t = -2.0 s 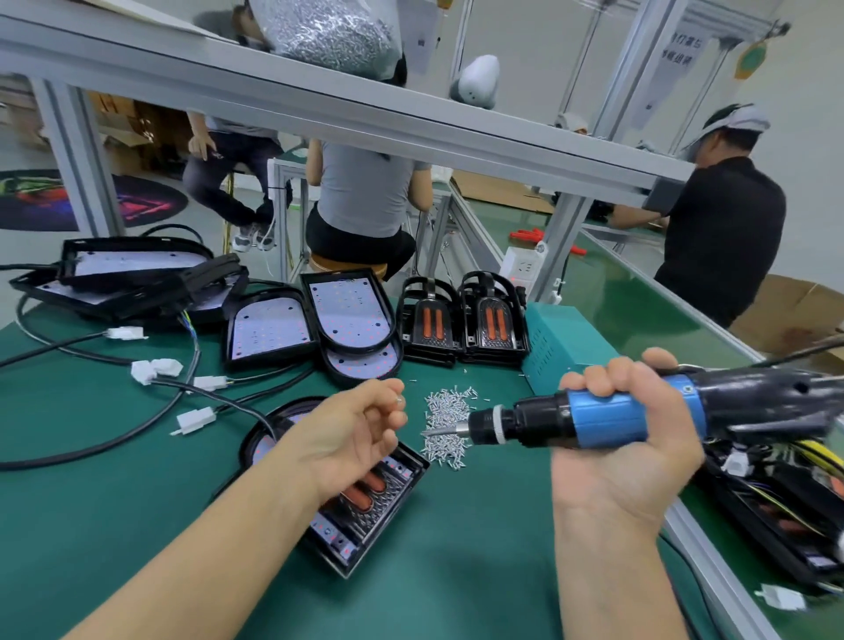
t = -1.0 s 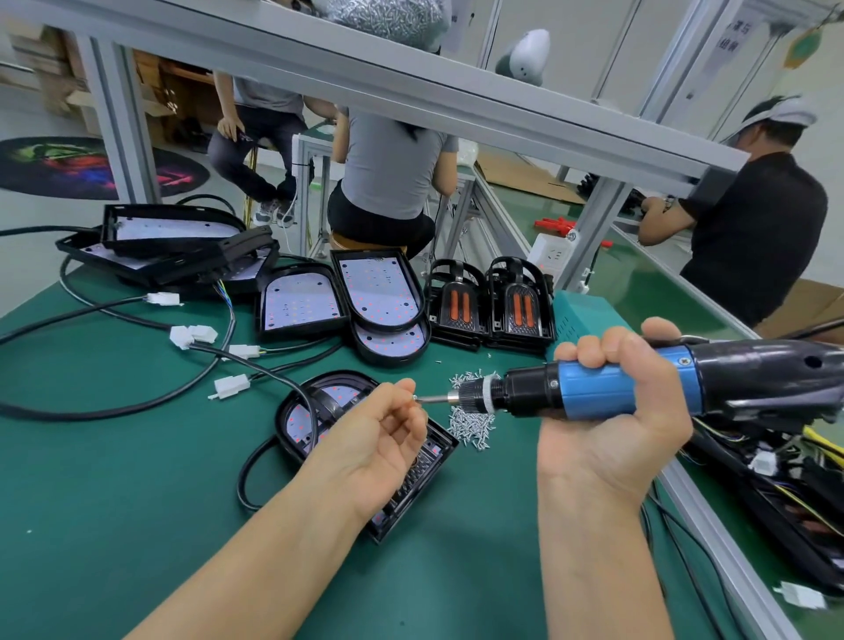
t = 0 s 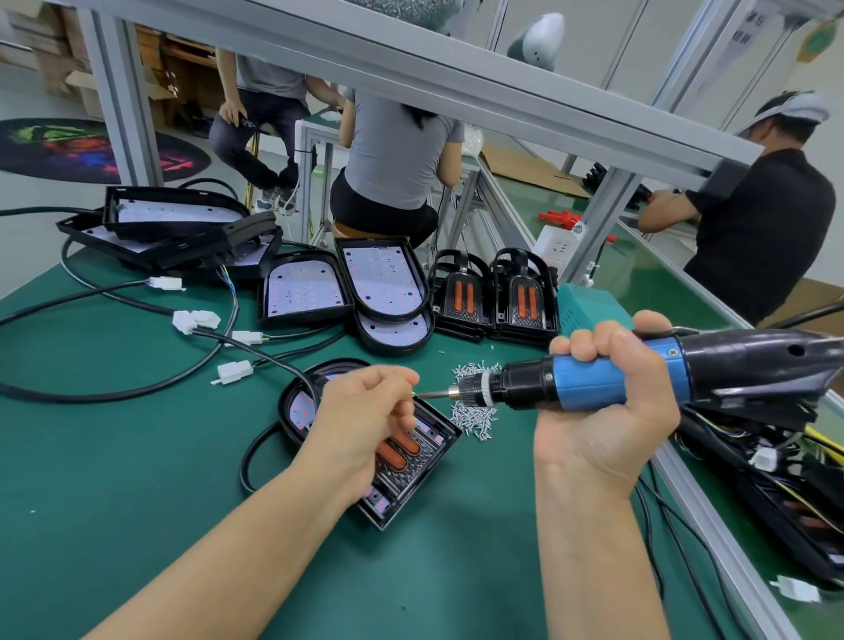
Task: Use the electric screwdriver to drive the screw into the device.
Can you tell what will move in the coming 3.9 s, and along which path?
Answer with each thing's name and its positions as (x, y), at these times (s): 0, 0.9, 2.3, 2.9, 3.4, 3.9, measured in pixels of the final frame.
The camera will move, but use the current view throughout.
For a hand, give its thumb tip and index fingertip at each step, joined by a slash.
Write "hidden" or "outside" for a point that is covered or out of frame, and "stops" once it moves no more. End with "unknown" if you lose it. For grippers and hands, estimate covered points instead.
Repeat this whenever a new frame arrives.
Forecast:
blue and black electric screwdriver: (617, 375) (580, 363) (676, 396) (680, 396) (628, 374) (551, 349)
left hand: (403, 391)/(417, 379) (391, 399)/(409, 400) (447, 386)/(458, 392) (454, 366)/(459, 375) (370, 384)/(376, 378) (334, 417)/(344, 403)
right hand: (591, 338)/(631, 322) (525, 344)/(549, 347) (618, 368)/(656, 362) (632, 363)/(667, 357) (604, 337)/(639, 324) (524, 311)/(558, 293)

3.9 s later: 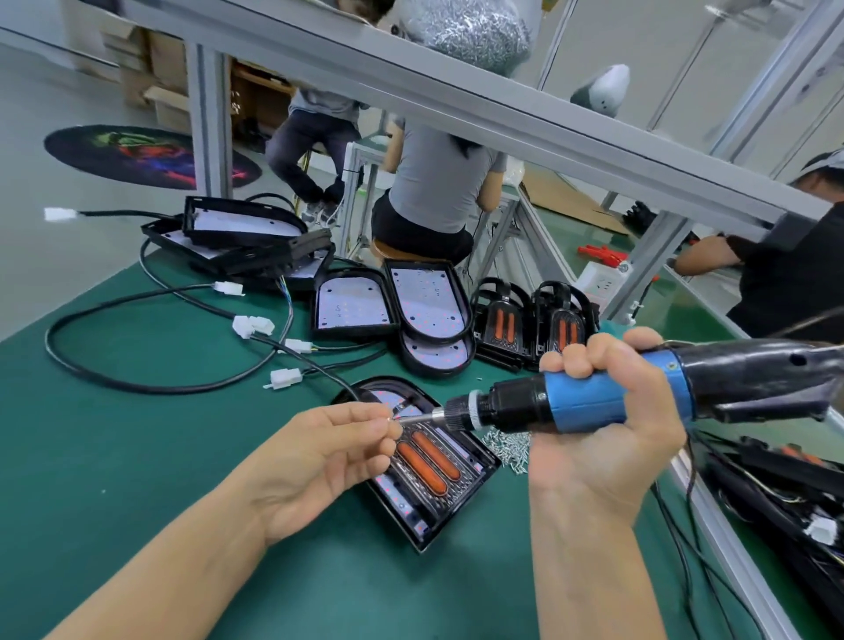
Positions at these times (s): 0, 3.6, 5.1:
blue and black electric screwdriver: (617, 393) (725, 457) (641, 440)
left hand: (388, 434)/(396, 422) (496, 411)/(505, 423) (402, 451)/(411, 451)
right hand: (592, 353)/(628, 338) (662, 409)/(669, 407) (621, 401)/(652, 381)

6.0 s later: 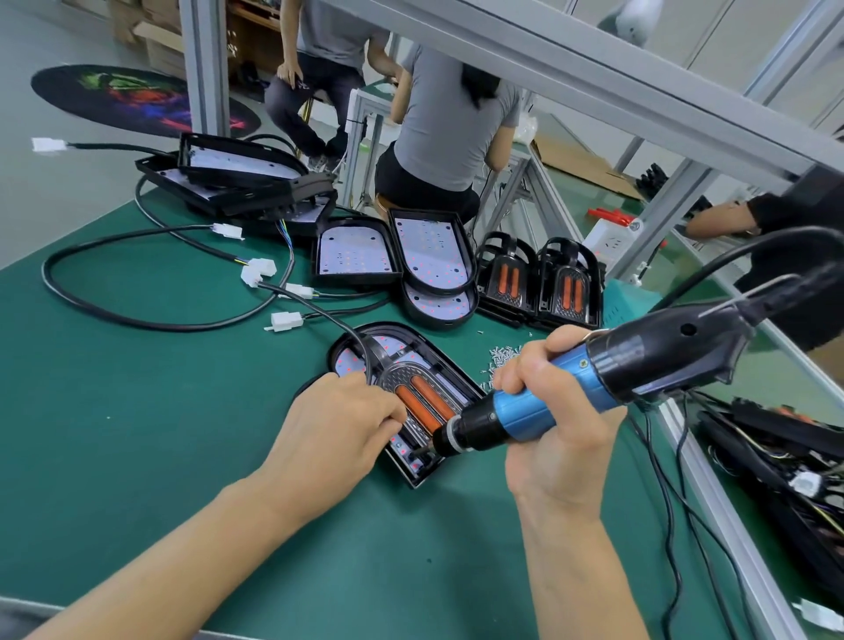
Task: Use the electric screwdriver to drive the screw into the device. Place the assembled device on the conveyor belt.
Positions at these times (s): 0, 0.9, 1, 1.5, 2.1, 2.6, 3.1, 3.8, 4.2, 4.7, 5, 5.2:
blue and black electric screwdriver: (580, 380) (723, 402) (730, 410) (665, 433) (624, 433) (618, 435) (624, 443) (632, 441) stops
left hand: (392, 427)/(397, 436) (457, 375)/(458, 392) (445, 414)/(445, 411) (397, 447)/(384, 459) (348, 373)/(355, 348) (344, 371)/(337, 334) (318, 335)/(325, 299) (305, 303)/(313, 301) (304, 356)/(324, 348) (381, 433)/(316, 334) (396, 443)/(363, 332) (395, 442)/(371, 333)
right hand: (511, 362)/(548, 349) (677, 354)/(715, 350) (673, 368)/(707, 364) (621, 394)/(640, 408) (589, 400)/(621, 427) (587, 393)/(621, 424) (598, 385)/(627, 410) (387, 435)/(442, 338) (389, 426)/(447, 347) (407, 411)/(437, 389) (403, 396)/(422, 402) (407, 402)/(417, 402)

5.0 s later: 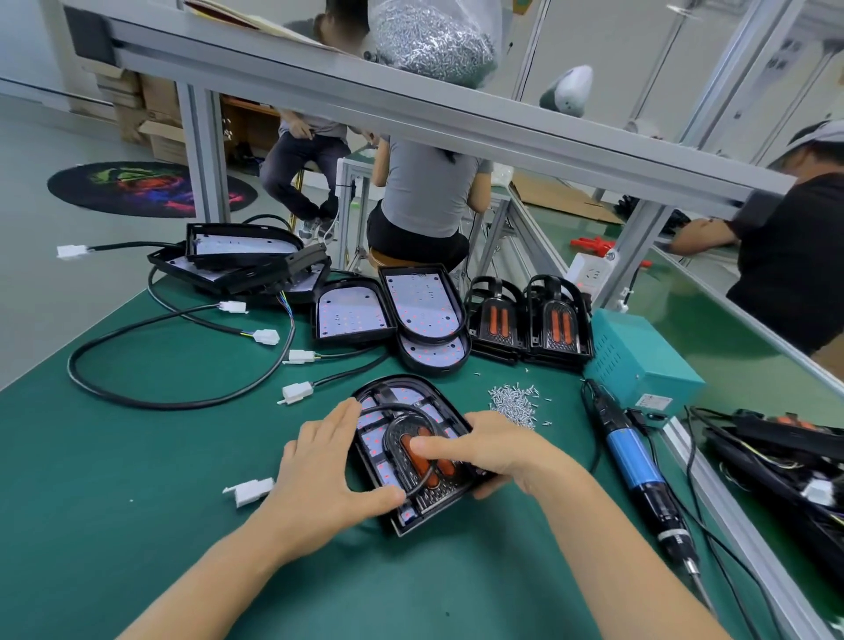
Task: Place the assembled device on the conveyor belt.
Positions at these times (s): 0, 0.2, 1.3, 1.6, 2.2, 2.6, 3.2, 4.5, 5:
assembled black lamp with orange strips: (415, 451) (417, 455) (478, 369) (545, 369) (749, 406) outside outside outside outside
left hand: (402, 496)/(363, 390) (401, 495)/(371, 390) (425, 391)/(437, 384) (479, 383)/(498, 379) (657, 397)/(672, 400) (816, 428)/(825, 434) outside (790, 502)/(833, 463) (693, 465)/(733, 428)
right hand: (405, 448)/(426, 452) (410, 455)/(421, 452) (496, 381)/(485, 373) (574, 379)/(569, 360) (785, 429)/(838, 402) outside outside outside (817, 405)/(828, 391)

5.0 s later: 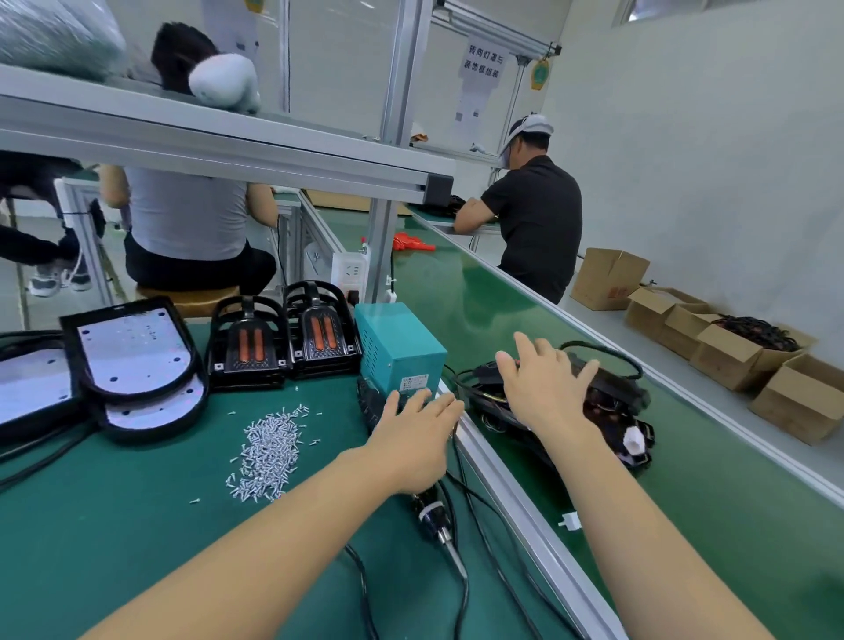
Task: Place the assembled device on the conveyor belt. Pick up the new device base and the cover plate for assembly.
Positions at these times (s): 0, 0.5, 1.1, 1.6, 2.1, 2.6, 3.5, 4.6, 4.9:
black lamp base with white LED board: (131, 350) (131, 350) (131, 350) (131, 350) (138, 348) (137, 344) (239, 367) (162, 485) (109, 524)
left hand: (434, 436)/(461, 389) (308, 453)/(326, 393) (113, 472)/(127, 411) (116, 396)/(135, 367) (101, 393)/(124, 386) (88, 387)/(113, 379) (82, 389)/(74, 365) outside outside
right hand: (509, 350)/(519, 334) (329, 389)/(344, 361) (143, 440)/(167, 399) (133, 437)/(155, 399) (133, 440)/(153, 407) (137, 434)/(158, 401) (232, 381)/(228, 374) (178, 473)/(163, 459) (134, 505)/(111, 496)

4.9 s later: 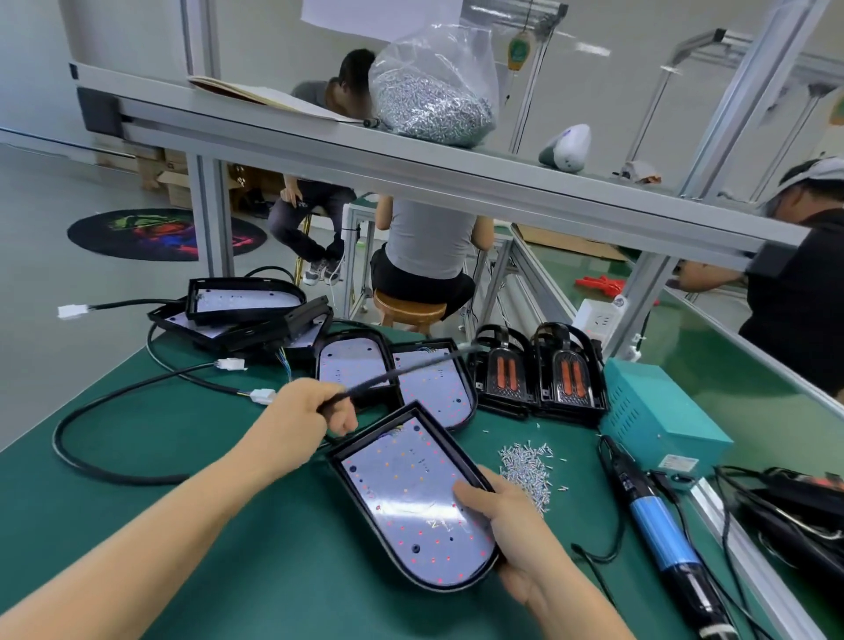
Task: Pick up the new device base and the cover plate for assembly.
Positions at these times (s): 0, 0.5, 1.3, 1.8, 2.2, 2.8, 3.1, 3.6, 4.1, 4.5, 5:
black lamp base with white LED board: (418, 499) (395, 516) (398, 512) (394, 528) (390, 512) (415, 505) (412, 485) (391, 413) (386, 452) stops
left hand: (308, 427)/(332, 431) (267, 482)/(297, 468) (259, 453)/(305, 449) (367, 396)/(370, 352) (326, 438)/(359, 396) (317, 434)/(338, 425) (423, 453)/(420, 431) (363, 406)/(366, 408) (352, 421)/(354, 405) (345, 417)/(348, 402) (343, 414)/(348, 402)
right hand: (448, 494)/(432, 479) (428, 509)/(415, 471) (435, 418)/(450, 392) (364, 426)/(363, 405) (363, 461)/(362, 427) (446, 457)/(423, 446) (428, 430)/(421, 413) (425, 445)/(422, 407) (430, 430)/(418, 437) (496, 404)/(494, 395) (485, 387)/(518, 377)

